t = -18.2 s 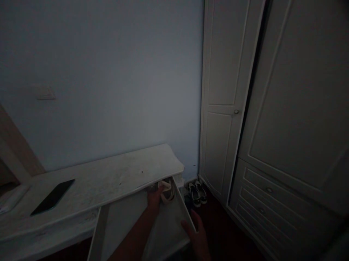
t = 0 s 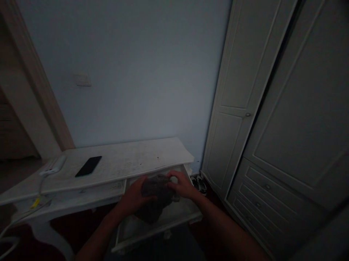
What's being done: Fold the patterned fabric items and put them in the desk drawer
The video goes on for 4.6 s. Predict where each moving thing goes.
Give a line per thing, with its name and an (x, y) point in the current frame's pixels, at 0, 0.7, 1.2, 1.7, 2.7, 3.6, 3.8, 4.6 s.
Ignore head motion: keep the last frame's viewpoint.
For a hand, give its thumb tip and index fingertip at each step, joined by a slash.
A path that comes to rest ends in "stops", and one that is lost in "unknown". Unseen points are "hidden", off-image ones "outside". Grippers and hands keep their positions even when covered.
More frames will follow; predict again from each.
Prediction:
brown patterned cloth: (155, 196) (153, 195) (143, 185) (140, 186) (155, 198) (149, 197) (153, 195) (153, 207)
left hand: (153, 193)/(148, 182) (151, 177)/(153, 178) unknown
right hand: (165, 185)/(166, 180) (153, 191)/(156, 168) (180, 165)/(179, 165) (155, 170)/(150, 171) (154, 206)/(152, 175) (164, 173)/(162, 175) (161, 170)/(156, 172) (148, 183)/(150, 176)

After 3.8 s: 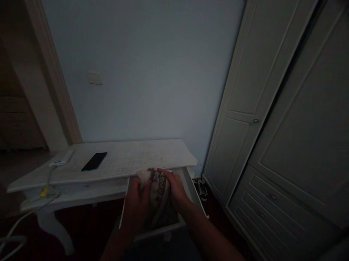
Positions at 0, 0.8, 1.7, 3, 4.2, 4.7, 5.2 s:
brown patterned cloth: (156, 196) (155, 207) (151, 205) (131, 197) (140, 193) (147, 189) (151, 181)
left hand: (147, 181)/(144, 184) (155, 191)/(155, 179) (153, 177)/(159, 176) (127, 155)/(124, 155) (120, 151)/(114, 150) (133, 147)/(133, 146) (126, 150)/(126, 152)
right hand: (165, 171)/(160, 173) (152, 183)/(154, 176) (148, 187)/(148, 177) unknown

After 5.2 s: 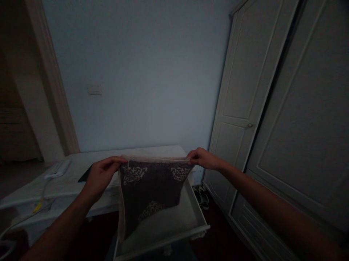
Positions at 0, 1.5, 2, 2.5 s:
brown patterned cloth: (150, 190) (161, 226) (162, 225) (159, 211)
left hand: (125, 159)/(125, 161) (133, 217)/(140, 214) (143, 220)/(143, 213) (129, 212)/(138, 206)
right hand: (187, 163)/(189, 165) (179, 203)/(180, 200) (187, 211)/(181, 203) (189, 198)/(184, 194)

